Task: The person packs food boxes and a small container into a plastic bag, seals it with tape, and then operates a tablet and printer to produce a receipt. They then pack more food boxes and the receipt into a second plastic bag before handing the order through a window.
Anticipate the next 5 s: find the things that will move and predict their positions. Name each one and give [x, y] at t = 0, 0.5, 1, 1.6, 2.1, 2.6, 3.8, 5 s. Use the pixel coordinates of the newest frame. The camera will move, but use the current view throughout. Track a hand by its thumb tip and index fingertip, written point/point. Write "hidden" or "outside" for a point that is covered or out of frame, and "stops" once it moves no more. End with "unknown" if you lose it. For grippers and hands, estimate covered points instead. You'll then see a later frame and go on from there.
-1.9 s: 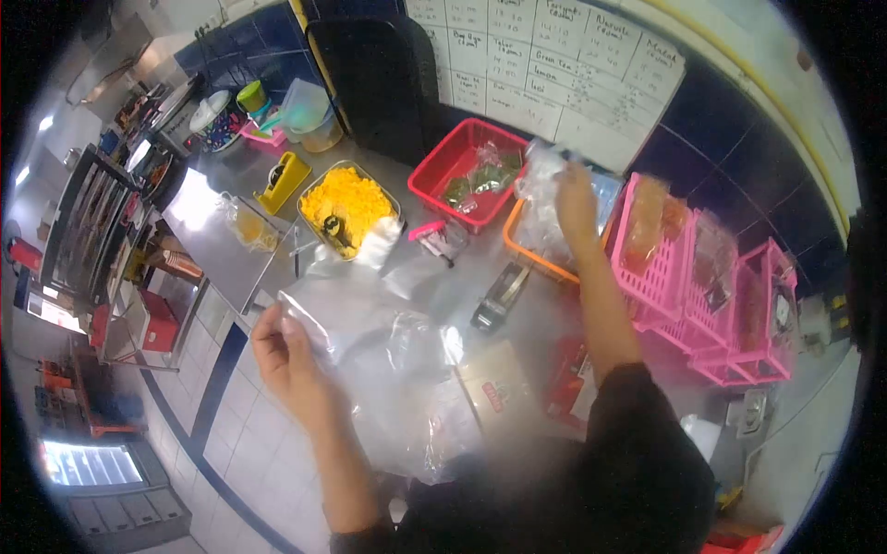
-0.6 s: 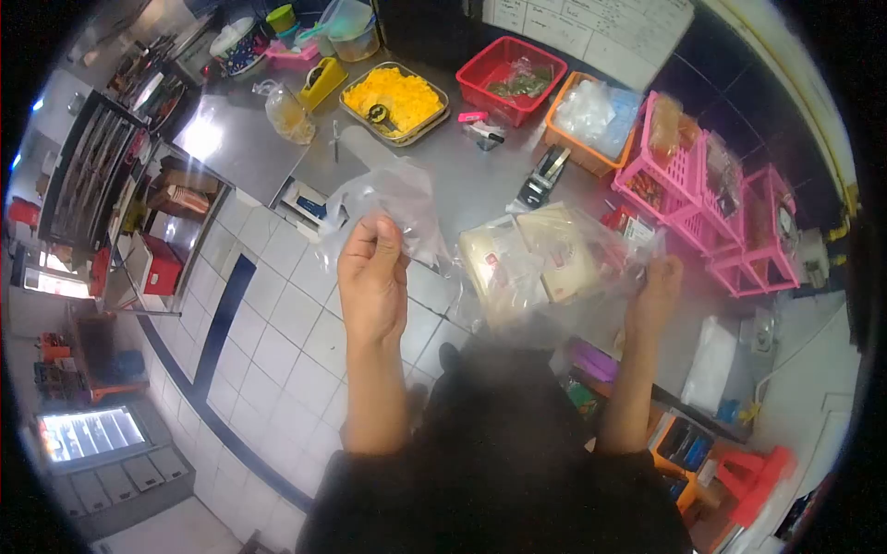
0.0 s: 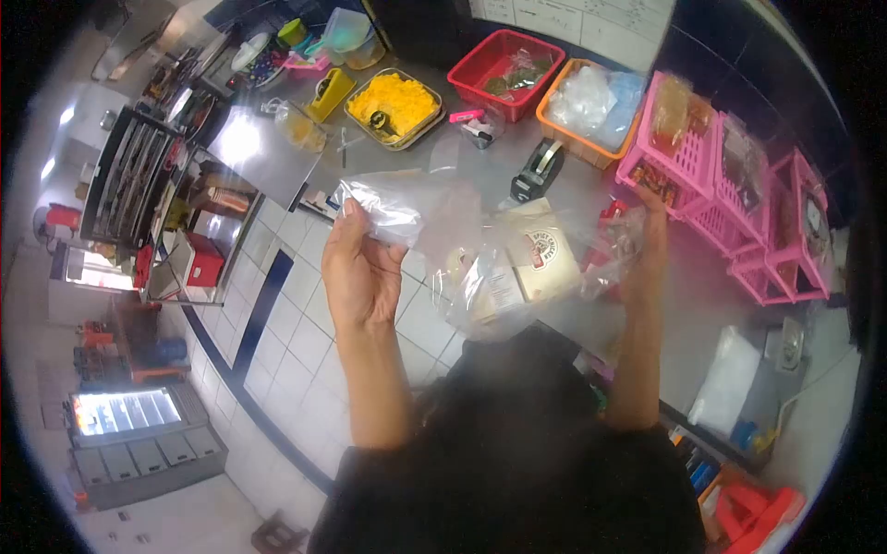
clear plastic carrier bag: [478, 256] [476, 266] [528, 282] [521, 294] [520, 306] [503, 324] [474, 242] [502, 253]
cream food box with white label: [481, 277] [481, 277] [481, 277] [481, 277] [481, 277] [481, 277] [481, 277] [473, 245]
left hand: [347, 202]/[368, 190] [349, 207]/[372, 197] [576, 335]/[575, 326] [548, 338]/[545, 335] [489, 349]/[490, 327] [503, 301]/[507, 281] [527, 257]/[520, 213] [492, 289]/[494, 264]
right hand: [626, 220]/[638, 188] [648, 254]/[673, 212] [621, 270]/[637, 224] [583, 300]/[581, 260] [595, 290]/[590, 255] [582, 356]/[578, 329] [427, 279]/[424, 254] [507, 242]/[517, 217]

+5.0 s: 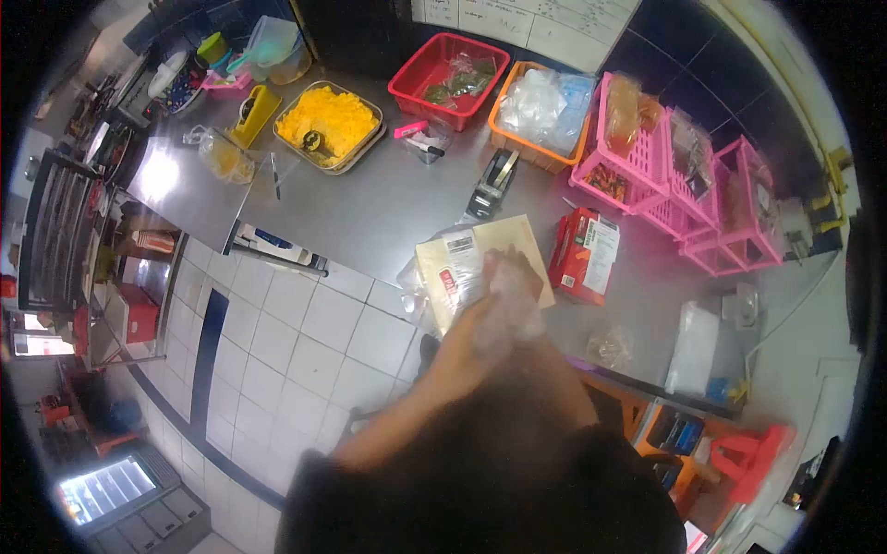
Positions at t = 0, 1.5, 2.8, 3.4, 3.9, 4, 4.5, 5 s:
clear plastic carrier bag: [488, 284] [700, 353] [679, 333] [669, 334] [637, 325] [635, 333] [643, 324] [649, 314]
cream food box with white label: [450, 277] [663, 371] [654, 367] [654, 363] [625, 358] [621, 365] [620, 353] [623, 342]
cream food box with red logo: [516, 253] [701, 336] [674, 321] [670, 320] [664, 318] [663, 318] [657, 315] [657, 306]
left hand: [490, 327]/[486, 300] [639, 353]/[643, 346] [668, 348]/[665, 344] [525, 174]/[523, 180] [441, 129]/[445, 131] [437, 132]/[439, 133] [433, 132]/[435, 132] [442, 134]/[443, 132]
right hand: [486, 269]/[493, 241] [699, 368]/[709, 351] [669, 343]/[677, 333] [690, 329]/[681, 325] [671, 313]/[659, 322] [665, 320]/[653, 329] [655, 311]/[648, 317] [662, 301]/[660, 302]

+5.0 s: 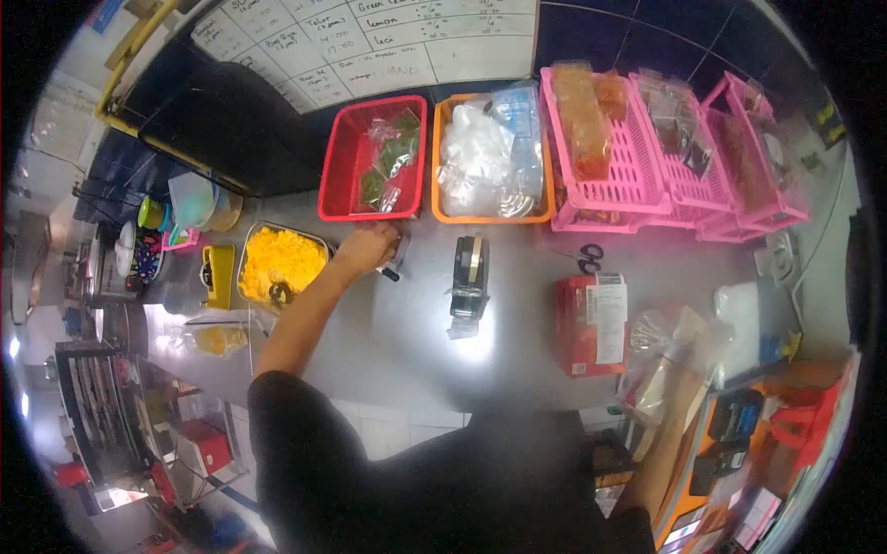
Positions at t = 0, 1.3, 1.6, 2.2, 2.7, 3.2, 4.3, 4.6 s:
clear plastic carrier bag: [675, 360] [701, 376] [692, 374] [699, 369] [697, 379] [691, 379] [703, 375] [705, 376]
cream food box with white label: [654, 391] [685, 413] stops
left hand: [391, 248]/[391, 242] [683, 368]/[679, 369] [689, 374]/[686, 367] [671, 373]/[667, 368] [687, 378]/[690, 366] [689, 369]/[686, 364] [707, 389]/[702, 390] [704, 386]/[701, 384]
right hand: [687, 344]/[686, 338] [695, 368]/[692, 360] [674, 363]/[672, 351] [695, 358]/[689, 353] [703, 370]/[705, 362] [699, 377]/[701, 367] [706, 375]/[703, 367] [711, 374]/[708, 367]

